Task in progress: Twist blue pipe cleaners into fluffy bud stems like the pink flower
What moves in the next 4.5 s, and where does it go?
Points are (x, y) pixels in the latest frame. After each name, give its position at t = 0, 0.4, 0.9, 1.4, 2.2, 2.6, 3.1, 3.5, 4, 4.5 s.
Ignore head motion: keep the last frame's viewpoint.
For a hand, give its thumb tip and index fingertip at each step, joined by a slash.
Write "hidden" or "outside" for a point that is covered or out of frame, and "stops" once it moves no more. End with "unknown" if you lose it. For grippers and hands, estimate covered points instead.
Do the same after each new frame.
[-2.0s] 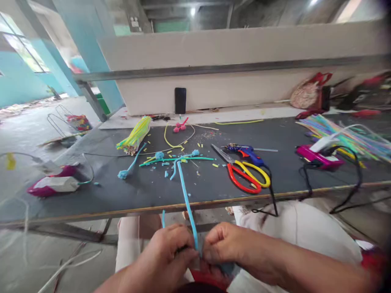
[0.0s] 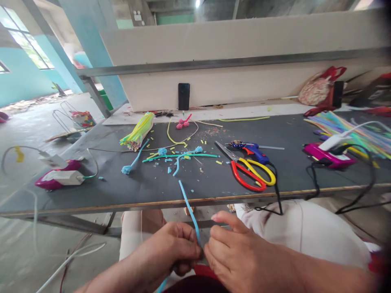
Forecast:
blue pipe cleaner bud stem with long wrapping tail: (199, 240) (204, 254) (203, 242) (205, 249) (201, 245) (198, 230) (200, 243) (200, 232) (200, 238) (200, 230)
left hand: (198, 259)/(194, 259) (203, 257)/(211, 274) (198, 251)/(196, 260) (198, 246)/(195, 259) (201, 251)/(195, 262) (199, 250)/(196, 252) (195, 250)/(210, 256) (195, 243)/(193, 252) (198, 242)/(199, 255) (196, 240)/(193, 248)
right hand: (216, 263)/(218, 275) (208, 254)/(216, 278) (220, 258)/(218, 274) (211, 227)/(212, 256) (210, 258)/(214, 272) unknown

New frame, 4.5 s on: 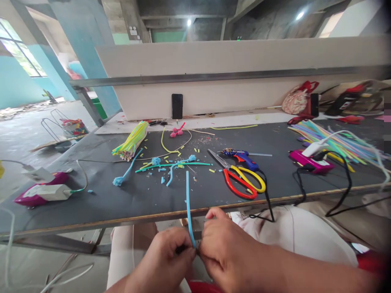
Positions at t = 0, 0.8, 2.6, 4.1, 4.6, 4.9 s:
blue pipe cleaner bud stem with long wrapping tail: (194, 243) (197, 243) (223, 190) (216, 189) stops
blue pipe cleaner bud with bent stem: (174, 164) (174, 164) (181, 163) (226, 179) (225, 177) (227, 180)
left hand: (189, 253)/(187, 263) (192, 253)/(191, 263) (190, 158)/(189, 155) (226, 186)/(216, 191) (225, 186)/(213, 188) (225, 188)/(215, 191)
right hand: (209, 259)/(214, 272) (207, 258)/(205, 269) (223, 188)/(224, 197) (222, 183)/(220, 188) (223, 182)/(222, 186) (224, 184)/(223, 190)

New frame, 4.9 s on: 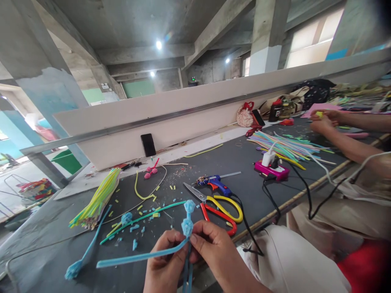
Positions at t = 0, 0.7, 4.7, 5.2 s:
blue pipe cleaner bud stem with long wrapping tail: (182, 244) (179, 251) hidden (177, 235)
blue pipe cleaner bud with bent stem: (188, 232) (184, 238) hidden (182, 225)

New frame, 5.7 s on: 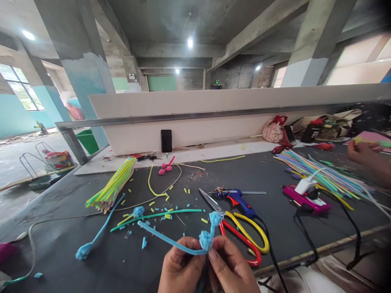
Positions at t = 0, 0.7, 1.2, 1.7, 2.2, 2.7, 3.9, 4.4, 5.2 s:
blue pipe cleaner bud stem with long wrapping tail: (199, 252) (195, 247) (202, 264) (197, 270) (196, 269) (196, 267) (194, 263) stops
blue pipe cleaner bud with bent stem: (205, 243) (205, 244) (210, 247) (205, 251) (206, 256) (207, 259) (207, 256) (204, 253) (200, 256)
left hand: (208, 251)/(202, 252) (205, 250)/(204, 258) (209, 253)/(202, 253) (204, 253)/(199, 264) (201, 256)/(197, 264) (202, 261)/(197, 267) (199, 269)/(200, 270) (197, 264)/(200, 272) (193, 270)/(199, 275)
right hand: (209, 247)/(209, 255) (209, 252)/(204, 245) (215, 245)/(208, 238) (207, 253)/(202, 264) (203, 264)/(201, 261) (202, 266)/(202, 259) (203, 264)/(206, 264) (205, 256)/(204, 254) (201, 261)/(201, 251)

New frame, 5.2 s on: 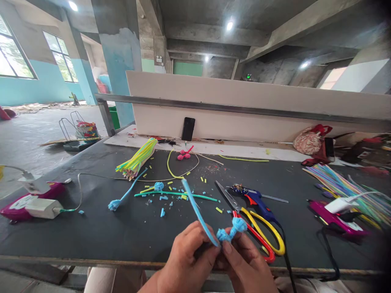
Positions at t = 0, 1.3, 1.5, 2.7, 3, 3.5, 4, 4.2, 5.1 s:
blue pipe cleaner bud stem with long wrapping tail: (215, 243) (228, 243) (229, 240) (223, 196) (187, 169) (194, 169) (200, 170) (202, 170) (207, 167)
blue pipe cleaner bud with bent stem: (222, 238) (220, 257) (221, 257) (229, 205) (193, 170) (190, 170) (187, 170) (187, 170) (188, 164)
left hand: (215, 246)/(221, 252) (218, 242)/(214, 249) (218, 245)/(216, 255) (217, 206)/(217, 209) (187, 176)/(188, 180) (185, 152)/(183, 155) (181, 150)/(186, 150) (179, 151)/(186, 150) (208, 179)/(205, 180)
right hand: (223, 242)/(221, 234) (223, 250)/(220, 243) (224, 250)/(221, 233) (225, 205)/(221, 202) (190, 168)/(190, 173) unknown

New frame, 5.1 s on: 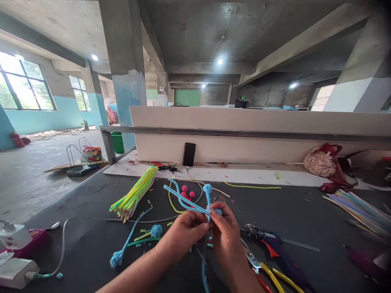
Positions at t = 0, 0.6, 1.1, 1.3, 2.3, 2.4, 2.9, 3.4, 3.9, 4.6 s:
blue pipe cleaner bud stem with long wrapping tail: (208, 211) (193, 221) (189, 222) (174, 213) (188, 213) (191, 213) (194, 210) (197, 207) (202, 210) (201, 210)
blue pipe cleaner bud with bent stem: (186, 206) (165, 237) (169, 243) (189, 229) (187, 236) (183, 236) (185, 237) (192, 218) (198, 221) (196, 220)
left hand: (211, 228)/(207, 226) (193, 220)/(191, 219) (189, 214)/(183, 218) (181, 204)/(177, 205) (191, 215)/(187, 214) (191, 215)/(188, 214) (193, 217)/(189, 222) (195, 218)/(188, 224) (196, 221)/(193, 228) (195, 220)/(192, 229)
right hand: (212, 209)/(215, 208) (196, 226)/(198, 219) (195, 220)/(196, 212) (211, 219)/(206, 204) (200, 220)/(201, 210) (198, 219)/(200, 210) (195, 221)/(197, 211) (194, 219)/(195, 215) (198, 226)/(196, 221) (197, 221)/(197, 219)

